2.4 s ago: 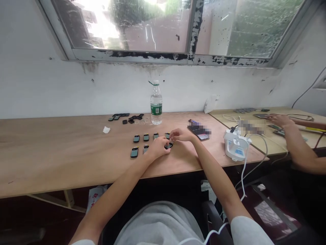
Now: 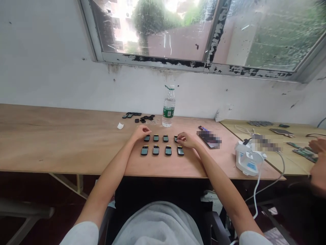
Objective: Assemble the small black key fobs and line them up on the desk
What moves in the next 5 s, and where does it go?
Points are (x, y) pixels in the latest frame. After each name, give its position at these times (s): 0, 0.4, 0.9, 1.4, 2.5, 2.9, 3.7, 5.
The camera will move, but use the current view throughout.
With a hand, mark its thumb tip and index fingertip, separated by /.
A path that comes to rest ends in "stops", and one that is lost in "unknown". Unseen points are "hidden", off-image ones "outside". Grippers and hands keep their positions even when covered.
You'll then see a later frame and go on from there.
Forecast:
small black key fob: (176, 139) (177, 140) (176, 141) (175, 137) (170, 136) stops
left hand: (151, 132)/(149, 133) (154, 131)/(152, 132) (164, 136)/(163, 138) (167, 137)/(166, 136) (170, 135)/(172, 133) (170, 136)/(170, 135) (170, 135)/(169, 135) (172, 136)/(168, 136)
right hand: (177, 141)/(177, 141) (177, 144)/(178, 138) (176, 143)/(174, 140) (174, 141)/(173, 134) (170, 139)/(170, 135) (171, 139)/(171, 134) (171, 138)/(172, 134) (173, 135)/(173, 136)

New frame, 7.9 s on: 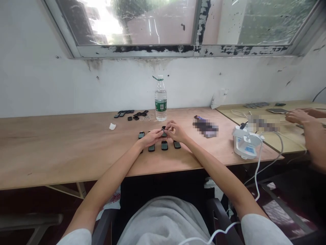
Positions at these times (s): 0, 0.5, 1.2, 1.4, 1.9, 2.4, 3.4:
small black key fob: (164, 131) (163, 131) (164, 131) (167, 129) (174, 134) (173, 134) (158, 137)
left hand: (165, 131)/(169, 133) (166, 132)/(167, 129) (167, 132)/(164, 131) (164, 129)/(163, 127) (144, 126)/(145, 124) (141, 126)/(143, 125) (141, 128)/(143, 127)
right hand: (164, 130)/(166, 131) (165, 130)/(166, 128) (164, 131)/(164, 128) (167, 128)/(167, 125) (175, 134)/(174, 132) (173, 134)/(171, 131) (171, 163)/(168, 164)

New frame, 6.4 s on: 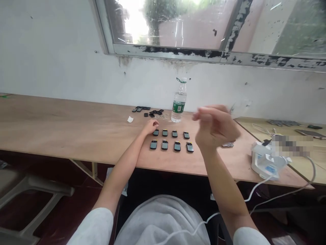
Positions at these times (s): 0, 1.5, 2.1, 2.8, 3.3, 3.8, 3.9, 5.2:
left hand: (157, 126)/(159, 125) (154, 133)/(154, 132) (154, 133)/(154, 133) (158, 132)/(154, 131) (168, 136)/(166, 132) (165, 135)/(165, 134) (165, 135)/(165, 134) (176, 136)/(174, 134)
right hand: (211, 117)/(204, 117) (158, 128)/(157, 128) (157, 128)/(160, 130) (170, 129)/(162, 131) (170, 127)/(165, 126) (168, 130)/(167, 131) (168, 130)/(168, 132) (180, 131)/(174, 132)

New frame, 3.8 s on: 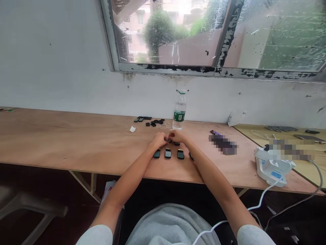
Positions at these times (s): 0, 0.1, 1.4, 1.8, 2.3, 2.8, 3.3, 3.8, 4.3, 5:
left hand: (168, 144)/(168, 143) (168, 144)/(167, 143) (179, 144)/(176, 143) (177, 143)/(175, 144) (175, 143)/(174, 143) (175, 143)/(173, 144) (178, 144)/(174, 143) (177, 145)/(175, 142) (195, 147)/(192, 147) (186, 144)/(184, 145)
right hand: (171, 139)/(170, 139) (171, 138)/(170, 140) (182, 139)/(176, 141) (181, 136)/(177, 135) (177, 138)/(177, 138) (177, 138)/(176, 140) (187, 137)/(181, 137) (193, 140)/(186, 139) (192, 141)/(189, 141) (189, 139)/(188, 139)

